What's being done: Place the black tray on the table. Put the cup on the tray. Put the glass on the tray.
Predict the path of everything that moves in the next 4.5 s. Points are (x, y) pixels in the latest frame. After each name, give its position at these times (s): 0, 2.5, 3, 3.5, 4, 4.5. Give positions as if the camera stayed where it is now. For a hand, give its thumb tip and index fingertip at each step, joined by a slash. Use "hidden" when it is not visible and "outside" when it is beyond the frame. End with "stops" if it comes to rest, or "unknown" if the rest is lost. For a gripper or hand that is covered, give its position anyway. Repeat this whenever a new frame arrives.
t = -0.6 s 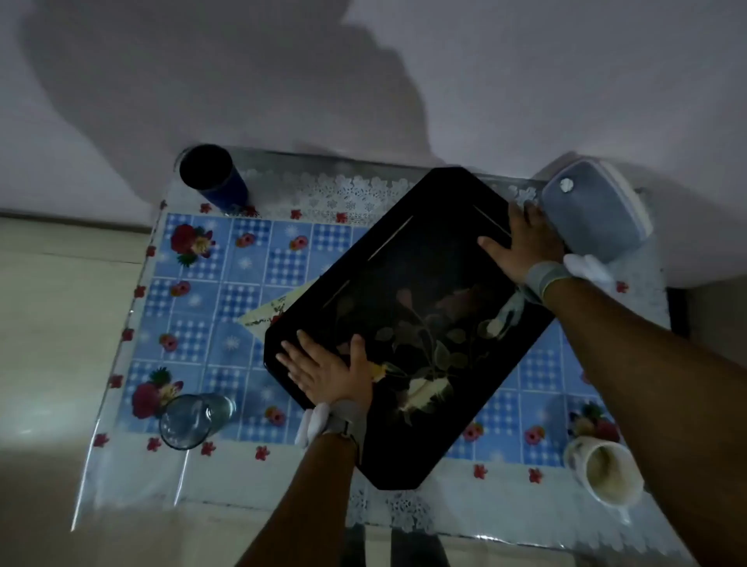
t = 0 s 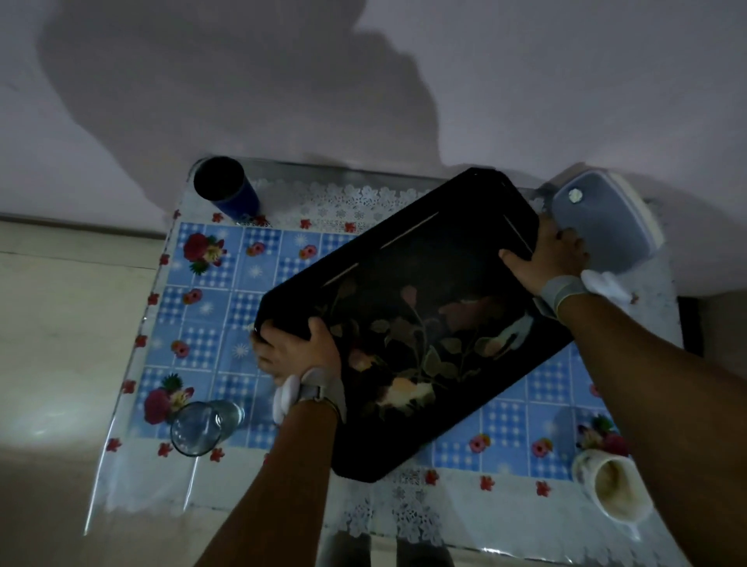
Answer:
white cup with handle: (614, 485) (532, 380) (517, 381) stops
clear drinking glass: (204, 426) (204, 426) (204, 426) (204, 426) (199, 414) (304, 356)
right hand: (501, 252)/(545, 215) (497, 382)/(521, 344) (479, 382)/(501, 336) (405, 391)/(422, 352) (401, 392)/(418, 351) (401, 391)/(416, 354)

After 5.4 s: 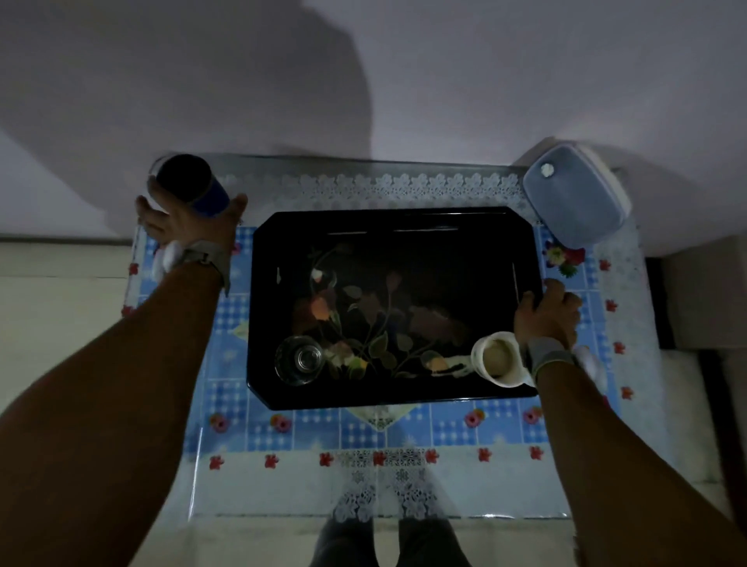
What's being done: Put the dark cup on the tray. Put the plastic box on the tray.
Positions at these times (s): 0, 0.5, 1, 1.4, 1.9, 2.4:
dark blue tumbler cup: (193, 185) (226, 175) (289, 229) stops
plastic box with blue-grey lid: (577, 194) (577, 194) (577, 194) (577, 194) (580, 195) (519, 217)
left hand: (243, 194)/(153, 182) (259, 181)/(213, 167) (316, 241)/(267, 219) (466, 187)/(435, 148) (540, 187)/(540, 148) (500, 205)/(458, 200)
right hand: (530, 294)/(545, 284) (536, 298)/(541, 284) (534, 298)/(539, 286) (536, 277)/(556, 274) (590, 230)/(627, 219) (562, 211)/(560, 219)

